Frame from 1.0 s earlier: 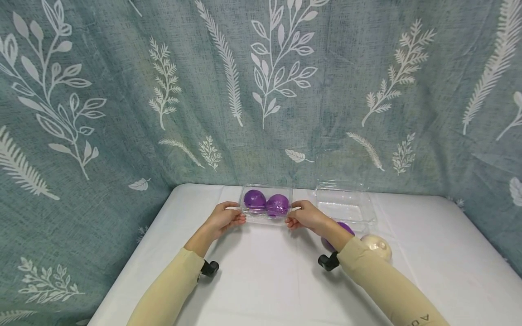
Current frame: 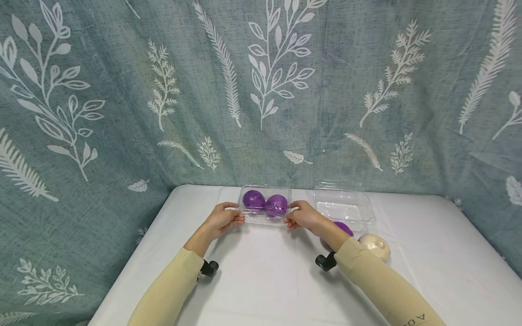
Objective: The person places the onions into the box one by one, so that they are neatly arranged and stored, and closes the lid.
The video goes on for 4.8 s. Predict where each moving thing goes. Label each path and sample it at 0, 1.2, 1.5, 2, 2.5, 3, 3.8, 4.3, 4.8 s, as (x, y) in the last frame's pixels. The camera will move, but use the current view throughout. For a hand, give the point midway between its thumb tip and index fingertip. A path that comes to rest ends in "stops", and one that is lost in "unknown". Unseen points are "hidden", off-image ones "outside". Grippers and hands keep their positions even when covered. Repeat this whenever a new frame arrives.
left hand: (246, 207) (242, 205) (247, 205) (261, 202) (276, 198) (293, 193) (315, 200) (317, 196) (319, 199)
right hand: (294, 209) (307, 215) (317, 219) (342, 222) (366, 227) (374, 240) stops

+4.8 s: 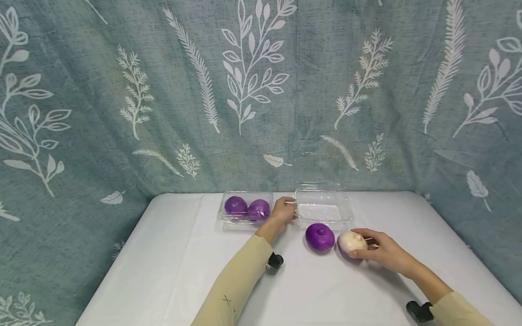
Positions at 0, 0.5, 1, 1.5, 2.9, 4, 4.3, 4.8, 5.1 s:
white peeled onion: (352, 245) (352, 246) (353, 244) (350, 231) (322, 204) (309, 207) stops
right hand: (354, 237) (354, 237) (355, 236) (352, 224) (326, 199) (313, 202) stops

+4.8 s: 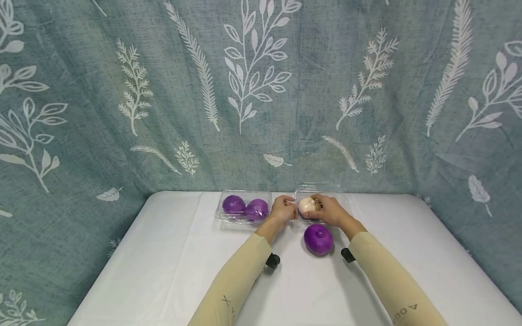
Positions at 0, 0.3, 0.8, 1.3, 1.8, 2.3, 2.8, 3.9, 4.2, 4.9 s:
right hand: (312, 204) (312, 203) (320, 201) (324, 207) (329, 213) (335, 220) (336, 229) (324, 235) (323, 235) (327, 232)

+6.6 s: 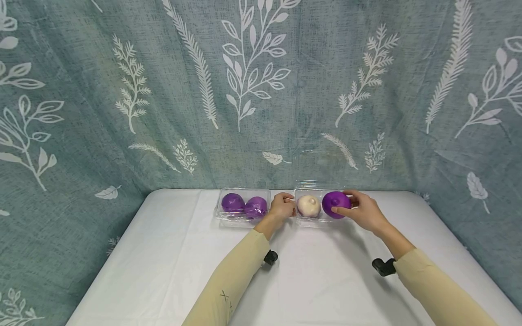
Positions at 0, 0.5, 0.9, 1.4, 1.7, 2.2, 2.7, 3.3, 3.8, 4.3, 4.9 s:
right hand: (340, 199) (339, 199) (339, 199) (336, 201) (336, 202) (336, 203) (340, 197) (350, 174) (351, 167) (348, 171) (350, 177)

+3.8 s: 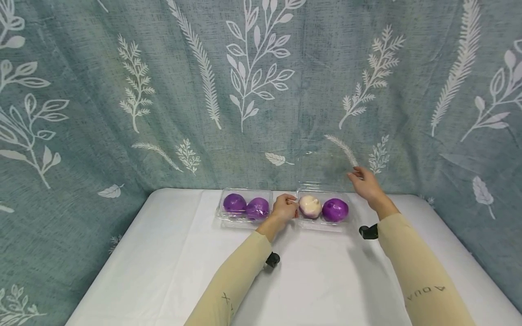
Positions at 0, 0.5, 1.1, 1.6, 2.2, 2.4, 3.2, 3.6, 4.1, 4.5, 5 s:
right hand: (354, 169) (351, 174) (353, 179) (352, 189) (354, 199) (355, 200) (356, 205) (355, 204) (356, 208) (355, 213) (354, 213)

